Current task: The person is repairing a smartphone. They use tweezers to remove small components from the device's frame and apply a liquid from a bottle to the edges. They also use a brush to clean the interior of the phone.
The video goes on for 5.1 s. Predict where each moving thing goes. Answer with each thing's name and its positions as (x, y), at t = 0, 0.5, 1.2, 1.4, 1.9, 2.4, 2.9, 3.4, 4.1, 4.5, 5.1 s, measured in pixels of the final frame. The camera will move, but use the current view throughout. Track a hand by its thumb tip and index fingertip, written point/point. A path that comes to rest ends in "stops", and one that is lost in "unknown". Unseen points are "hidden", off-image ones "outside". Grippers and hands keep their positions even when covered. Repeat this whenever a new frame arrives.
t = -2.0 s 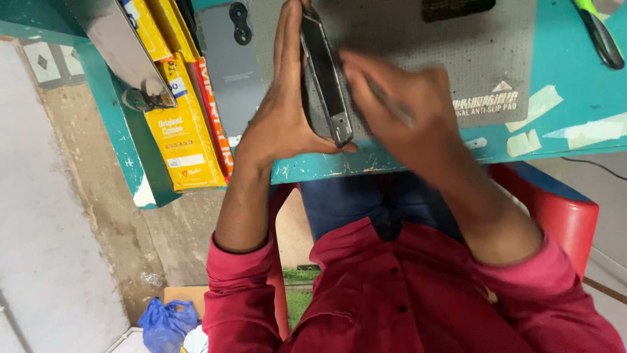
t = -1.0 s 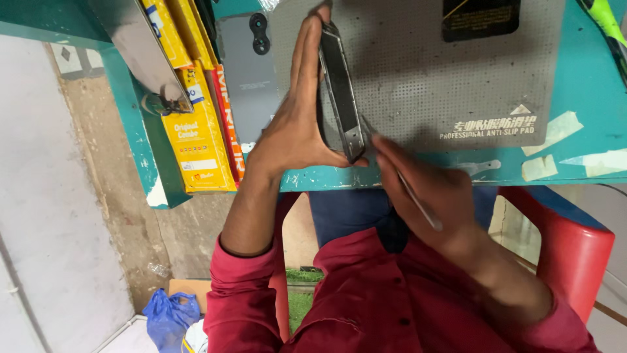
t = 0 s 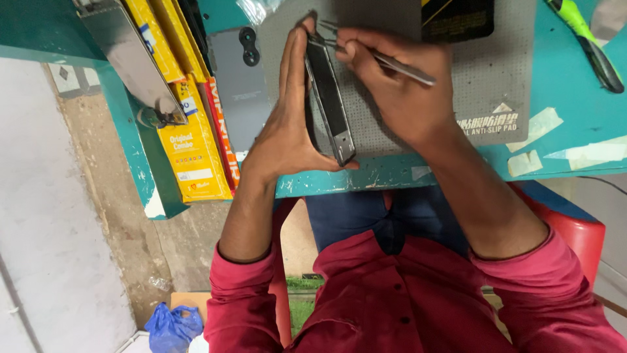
black and silver smartphone frame: (328, 98) (330, 96) (309, 100) (311, 110) (305, 146) (282, 167) (276, 175) (279, 190) (282, 148) (287, 136) (302, 153)
metal tweezers: (376, 56) (399, 124) (430, 77) stops
green and black toothbrush: (573, 20) (573, 20) (573, 20) (573, 20) (499, 60) (417, 56) (427, 58) (428, 94) (414, 134) (410, 132) (566, 51)
left hand: (359, 170)/(293, 31) (362, 165)/(293, 37) (350, 177)/(261, 40) (348, 189)/(263, 49) (309, 244)/(275, 68) (243, 199)/(297, 65) (234, 272)/(293, 73) (248, 273)/(302, 89) (269, 250)/(279, 56) (294, 238)/(263, 54) (302, 252)/(280, 60)
right hand: (351, 49)/(346, 33) (376, 125)/(366, 108) (502, 97)/(476, 58) (561, 46)/(576, 9) (443, 72)/(425, 48) (412, 82)/(373, 77) (420, 80)/(382, 77) (417, 110)/(376, 106) (363, 147)/(350, 154) (375, 154)/(357, 155) (518, 43)/(539, 8)

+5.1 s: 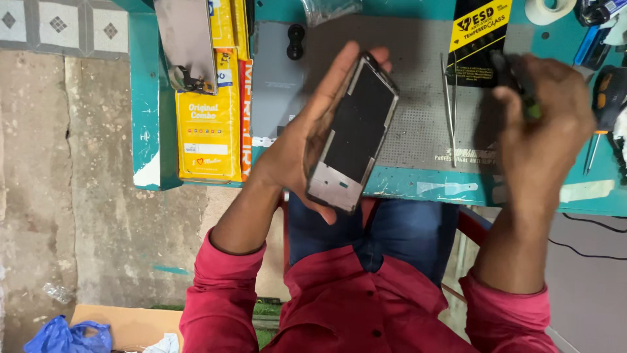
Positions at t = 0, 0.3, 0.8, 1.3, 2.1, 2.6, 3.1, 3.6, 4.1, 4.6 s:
black and silver smartphone frame: (354, 132) (351, 132) (345, 131) (416, 70) (389, 96) (379, 113) (378, 87) (382, 116) (383, 104) (320, 142)
left hand: (335, 230)/(347, 48) (328, 222)/(351, 48) (327, 222)/(347, 52) (347, 106)/(354, 90) (354, 115)/(361, 105) (340, 98)/(335, 57) (352, 105)/(355, 77) (365, 129)/(358, 102) (367, 119)/(356, 91) (282, 100)/(356, 93)
right hand: (503, 90)/(526, 66) (367, 154)/(373, 141) (373, 141)/(356, 134) (420, 97)/(420, 92) (409, 102)/(390, 102) (394, 127)/(390, 121) (384, 115)/(395, 81) (382, 127)/(394, 120) (383, 116)/(396, 112) (337, 152)/(345, 137)

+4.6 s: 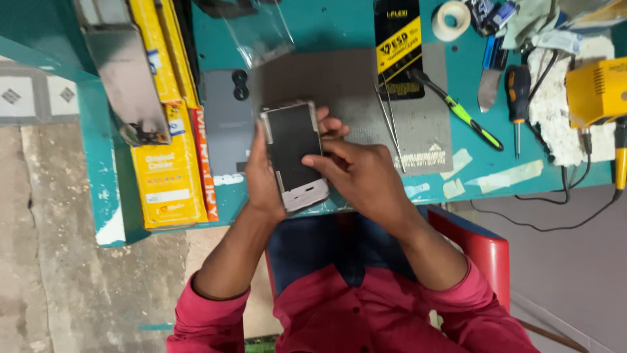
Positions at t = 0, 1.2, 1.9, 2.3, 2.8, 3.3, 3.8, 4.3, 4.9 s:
black and silver smartphone frame: (295, 155) (335, 141) (341, 154) (333, 147) (334, 147) (339, 151) (339, 149) (334, 141) (334, 147)
green and black toothbrush: (456, 108) (380, 133) (395, 146) (393, 159) (395, 155) (388, 130) (386, 135) (411, 139) (402, 139)
left hand: (257, 118)/(324, 108) (300, 107)/(362, 111) (310, 107)/(371, 123) (302, 108)/(361, 115) (302, 106)/(360, 112) (313, 113)/(367, 122) (310, 110)/(362, 122) (294, 104)/(352, 107) (299, 105)/(357, 112)
right hand: (311, 163)/(318, 149) (385, 141)/(360, 133) (378, 163)/(362, 167) (390, 149)/(386, 156) (394, 155)/(387, 156) (379, 138)/(370, 134) (359, 147)/(353, 148) (392, 160)/(379, 164) (386, 163)/(374, 161)

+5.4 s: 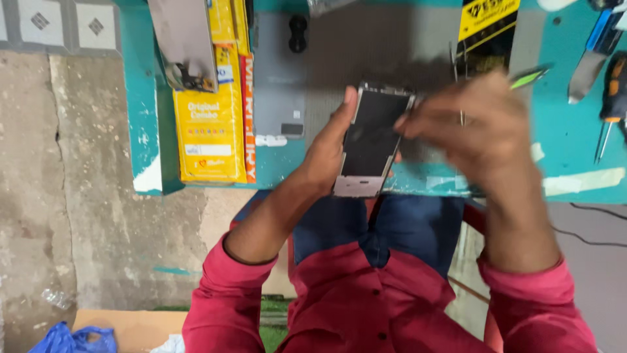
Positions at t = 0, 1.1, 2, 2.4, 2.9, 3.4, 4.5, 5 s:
black and silver smartphone frame: (373, 140) (367, 134) (358, 129) (382, 114) (368, 118) (374, 117) (377, 111) (375, 109)
metal tweezers: (458, 78) (458, 78) (458, 78) (458, 78) (458, 78) (458, 78) (484, 135) (472, 146)
green and black toothbrush: (456, 106) (451, 123) (547, 95) stops
left hand: (345, 89)/(405, 104) (331, 87)/(396, 101) (313, 93)/(356, 59) (374, 171)/(349, 57) (386, 185)/(356, 49) (388, 185)/(367, 54) (388, 179)/(366, 53) (381, 182)/(366, 50)
right hand: (425, 108)/(419, 112) (412, 127)/(406, 124) (387, 206)/(398, 172) (401, 172)/(411, 161) (374, 174)/(383, 158) (446, 124)/(478, 101) (448, 152)/(468, 133) (439, 149)/(449, 128)

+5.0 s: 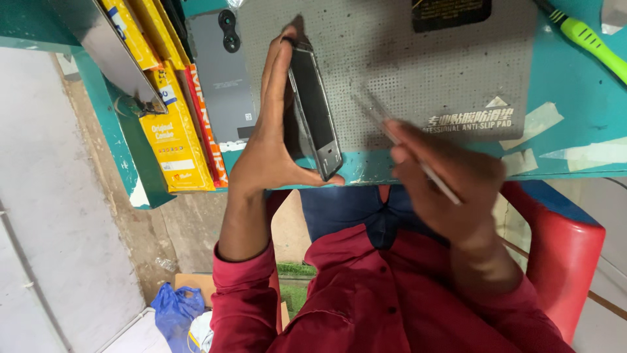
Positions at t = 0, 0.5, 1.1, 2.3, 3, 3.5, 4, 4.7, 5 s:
black and silver smartphone frame: (315, 110) (315, 113) (316, 111) (316, 111) (317, 115) (313, 113) (313, 115) (312, 117) (299, 125)
metal tweezers: (409, 149) (369, 153) (367, 149) (357, 163) (336, 116) (330, 112) (333, 114) (345, 115) (360, 105)
left hand: (345, 183)/(280, 51) (342, 188)/(287, 56) (343, 188)/(288, 55) (346, 185)/(286, 51) (345, 187)/(287, 51) (345, 188)/(283, 52) (345, 189)/(281, 52) (344, 189)/(280, 55) (329, 206)/(259, 61)
right hand: (393, 147)/(397, 122) (363, 152)/(363, 132) (361, 152)/(360, 133) (357, 156)/(347, 137) (339, 117)/(333, 89) (339, 105)/(333, 85) (340, 98)/(333, 79) (346, 95)/(343, 74) (367, 97)/(356, 64)

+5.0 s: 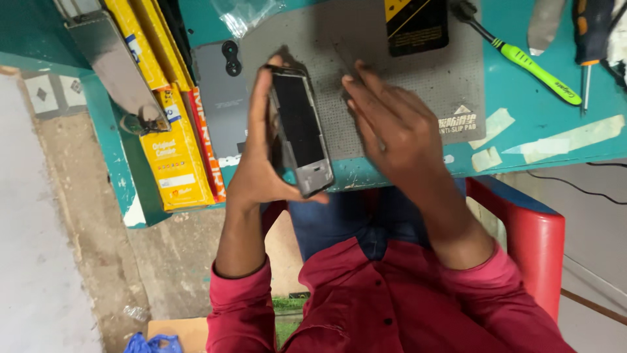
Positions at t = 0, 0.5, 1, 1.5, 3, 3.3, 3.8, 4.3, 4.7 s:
black and silver smartphone frame: (299, 130) (298, 147) (292, 157) (295, 157) (274, 155) (269, 158) (281, 156) (290, 150) (293, 152)
metal tweezers: (361, 96) (318, 89) (318, 89) (318, 89) (318, 89) (318, 89) (318, 89) (318, 89) (375, 60)
green and black toothbrush: (515, 55) (521, 49) (405, 92) (379, 98) (399, 108) (397, 135) (406, 129) (458, 121) hidden
left hand: (328, 204)/(265, 76) (306, 235)/(260, 87) (286, 252)/(263, 90) (291, 249)/(264, 87) (267, 248)/(256, 86) (264, 253)/(253, 81) (287, 248)/(258, 90) (307, 235)/(252, 95) (314, 236)/(254, 98)
right hand: (355, 105)/(347, 76) (495, 43)/(489, 22) (355, 96)/(346, 79) (333, 100)/(325, 85) (363, 110)/(342, 96) (361, 133)/(339, 123) (369, 132)/(349, 128) (394, 118)/(413, 97) (427, 97)/(445, 55)

